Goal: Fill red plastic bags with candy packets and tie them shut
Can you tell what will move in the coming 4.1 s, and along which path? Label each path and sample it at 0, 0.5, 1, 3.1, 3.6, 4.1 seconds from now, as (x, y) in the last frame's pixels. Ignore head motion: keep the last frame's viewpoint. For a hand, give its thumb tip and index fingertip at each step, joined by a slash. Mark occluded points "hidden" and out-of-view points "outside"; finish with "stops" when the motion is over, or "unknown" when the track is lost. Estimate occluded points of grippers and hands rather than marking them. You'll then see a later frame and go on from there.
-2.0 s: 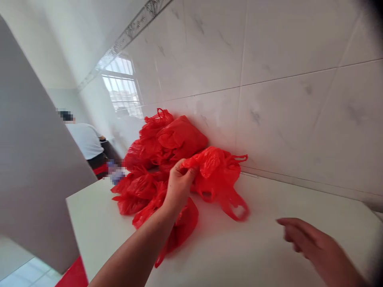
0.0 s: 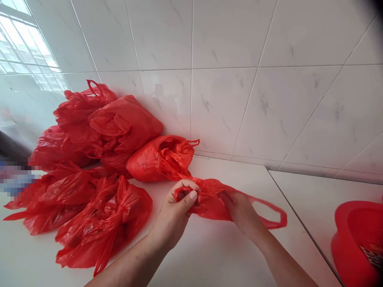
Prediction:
red plastic bag: (217, 201) (215, 201) (213, 201) (225, 214) (224, 212) hidden
handful of candy packets: (372, 255) (372, 255) (372, 255) hidden hidden outside
left hand: (196, 190)/(195, 191) (192, 205)/(192, 197) (188, 198)/(197, 190) (201, 204)/(196, 199) (202, 205)/(196, 199) unknown

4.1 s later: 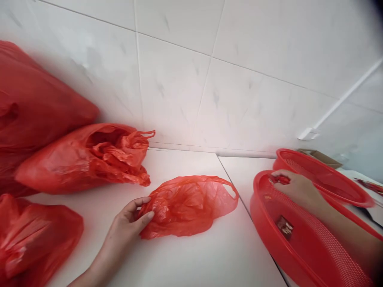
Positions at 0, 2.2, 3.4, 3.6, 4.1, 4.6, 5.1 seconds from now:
red plastic bag: hidden (186, 207) (187, 182) (182, 184) (179, 204) (190, 212) (187, 209)
handful of candy packets: (278, 179) (186, 206) hidden hidden hidden hidden hidden
dark red candy packet: (285, 227) (275, 179) hidden hidden hidden hidden hidden
right hand: (271, 185)/(270, 182) (272, 182)/(272, 181) (238, 121)/(241, 127) (237, 121)/(240, 121) (203, 164)/(193, 154) (192, 163)/(177, 177) (193, 180)/(184, 168)

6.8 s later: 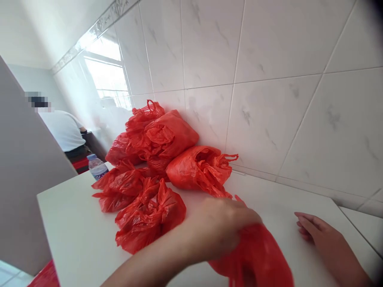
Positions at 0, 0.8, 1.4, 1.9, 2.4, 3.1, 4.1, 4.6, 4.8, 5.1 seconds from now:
red plastic bag: hidden (210, 165) (273, 182) (271, 217) (273, 204) (275, 221) (310, 238) (282, 219) (273, 226) (283, 237)
right hand: (299, 218)/(296, 216) (296, 218)/(292, 216) (296, 209)/(283, 211) (313, 213)/(309, 212) (346, 206)/(349, 208) (282, 221)/(279, 206) outside/(380, 210) (292, 222)/(290, 218) (294, 242)/(284, 212) (277, 244)/(277, 236)

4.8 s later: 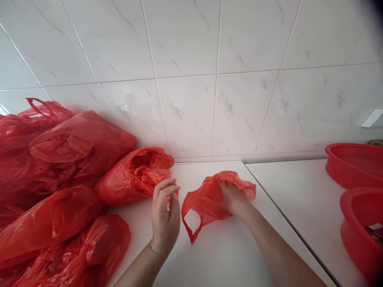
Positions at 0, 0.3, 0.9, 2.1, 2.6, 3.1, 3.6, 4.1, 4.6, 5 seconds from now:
red plastic bag: (212, 199) (217, 205) (223, 225) (219, 221) (220, 221) (220, 222) (217, 226) stops
handful of candy packets: (376, 233) (376, 233) (376, 233) hidden hidden outside (217, 221) stops
left hand: (174, 197)/(181, 193) (206, 213)/(212, 206) (195, 233)/(209, 231) (193, 238)/(205, 239) (194, 238)/(205, 237) (194, 237)/(206, 238) (196, 238)/(206, 244) (197, 239)/(207, 243) (194, 238)/(207, 244) (194, 241)/(205, 248)
right hand: (225, 204)/(217, 184) (215, 213)/(215, 206) (241, 194)/(239, 200) unknown

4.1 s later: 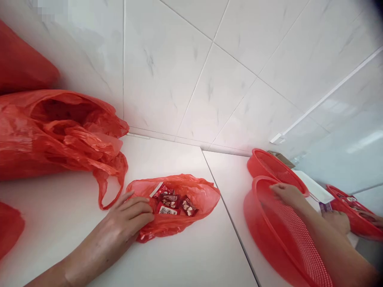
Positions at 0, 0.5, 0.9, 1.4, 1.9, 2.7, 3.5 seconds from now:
red plastic bag: (174, 206) (176, 206) (173, 207) (171, 207) (168, 189) (180, 205) (174, 203)
handful of candy packets: (172, 203) (172, 203) (172, 203) (165, 206) hidden hidden hidden
left hand: (144, 221)/(155, 223) (140, 221)/(155, 224) (139, 224)/(153, 229) (131, 211)/(145, 215) (97, 124)/(101, 128) (173, 191)/(181, 183) (162, 176)/(157, 185)

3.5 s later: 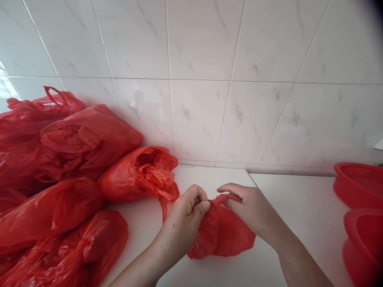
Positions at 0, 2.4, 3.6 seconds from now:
red plastic bag: (220, 231) (45, 239) (45, 239)
left hand: (206, 202)/(203, 211) (131, 205)/(143, 181) (142, 203)/(148, 193)
right hand: (228, 200)/(216, 193) (225, 197)/(225, 194) (197, 183)/(192, 184)

